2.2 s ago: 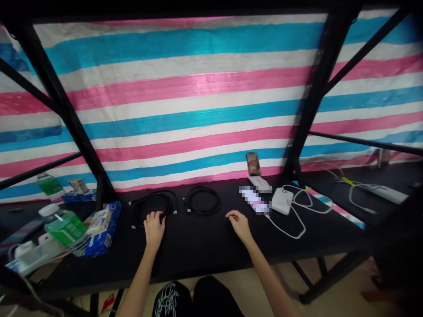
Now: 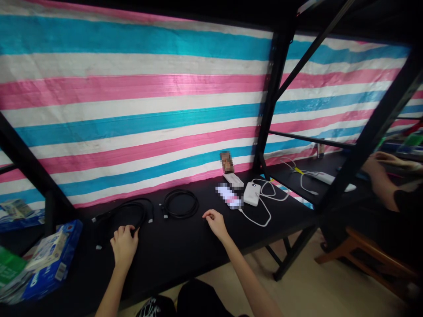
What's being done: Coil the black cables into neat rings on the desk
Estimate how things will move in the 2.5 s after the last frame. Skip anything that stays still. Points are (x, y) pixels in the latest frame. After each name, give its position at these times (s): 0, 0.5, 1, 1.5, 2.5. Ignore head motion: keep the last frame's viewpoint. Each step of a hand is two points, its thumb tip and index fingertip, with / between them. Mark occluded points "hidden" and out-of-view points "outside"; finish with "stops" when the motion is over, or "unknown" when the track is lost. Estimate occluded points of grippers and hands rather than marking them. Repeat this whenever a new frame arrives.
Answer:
black cable with silver plugs: (120, 221) (123, 218) (151, 248) (145, 251) outside
left hand: (136, 229)/(133, 230) (120, 231)/(120, 225) (152, 271)/(159, 258) (126, 260)/(118, 254) outside
right hand: (209, 217)/(203, 218) (209, 219)/(202, 220) (210, 222)/(204, 223) (209, 224)/(205, 226) outside/(183, 312)

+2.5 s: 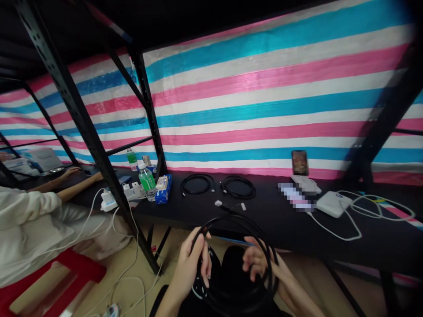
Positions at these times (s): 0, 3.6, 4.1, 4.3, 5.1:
black cable with silver plugs: (235, 262) hidden hidden hidden (273, 188)

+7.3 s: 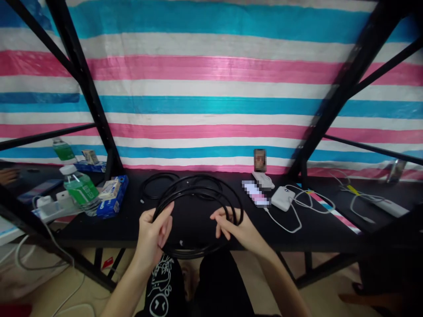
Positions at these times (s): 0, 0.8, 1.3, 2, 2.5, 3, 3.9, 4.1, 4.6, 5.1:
black cable with silver plugs: (197, 214) (222, 230) (229, 226) (221, 233) (218, 248) (219, 247) (201, 182) (202, 175) (209, 183) (206, 185)
left hand: (173, 201)/(159, 232) (213, 224)/(202, 233) (215, 211)/(206, 232) (205, 222)/(203, 221) unknown
right hand: (214, 214)/(210, 221) (247, 200)/(237, 202) (264, 214)/(267, 230) (254, 233)/(252, 252) (223, 260)/(228, 248) unknown

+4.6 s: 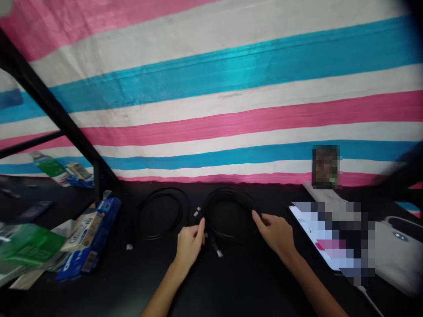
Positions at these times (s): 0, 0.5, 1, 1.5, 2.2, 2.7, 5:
black cable with silver plugs: (161, 214) (161, 214) (161, 214) (161, 214) (157, 211) (158, 213) (194, 295)
left hand: (203, 221)/(202, 244) (184, 220)/(183, 238) (184, 215)/(183, 218) (187, 217)/(179, 209) (179, 209)/(178, 208) (182, 218)/(179, 215) unknown
right hand: (252, 212)/(266, 231) (250, 215)/(258, 234) (249, 217)/(259, 236) (248, 219)/(261, 234) (239, 236)/(240, 221) (252, 223)/(246, 211) (234, 280)/(223, 259)

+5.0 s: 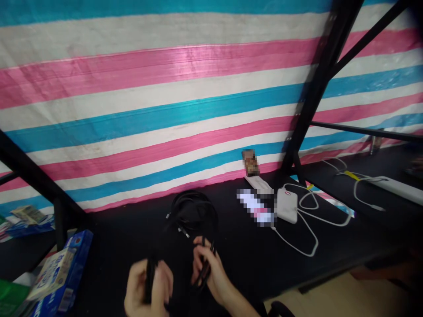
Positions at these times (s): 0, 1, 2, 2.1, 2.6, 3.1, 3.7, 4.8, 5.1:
black cable with silver plugs: (175, 269) (182, 214) (187, 220) (187, 220) (183, 212) (182, 231) (188, 215) (183, 215) (179, 220)
right hand: (199, 245)/(193, 239) (204, 198)/(201, 200) (208, 199)/(206, 198) (208, 200)/(207, 198) (223, 195)/(222, 193) (241, 189)/(238, 191) (220, 193)/(217, 190) (237, 187)/(232, 186) (233, 189)/(228, 186)

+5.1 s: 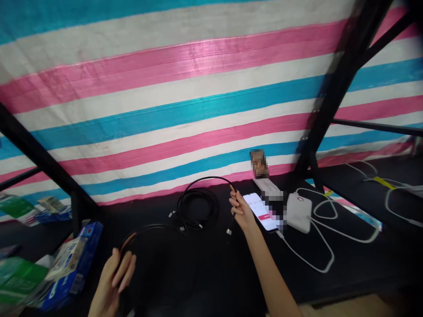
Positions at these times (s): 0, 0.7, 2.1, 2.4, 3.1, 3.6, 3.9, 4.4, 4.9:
black cable with silver plugs: (178, 220) (176, 246) (182, 226) (178, 246) (183, 235) (196, 201) (199, 206) (194, 204) (195, 205)
left hand: (124, 262)/(124, 263) (148, 232)/(153, 238) (172, 236)/(175, 258) (155, 237)/(158, 247) (173, 240)/(172, 258) (187, 211)/(186, 215) (186, 206)/(180, 200) (183, 209)/(175, 198) (180, 209)/(173, 202)
right hand: (237, 191)/(232, 188) (202, 212)/(190, 220) (201, 210)/(203, 221) (193, 222)/(199, 231) (198, 217)/(208, 231) (207, 207)/(208, 215) (209, 207)/(212, 201) (209, 209)/(210, 201) unknown

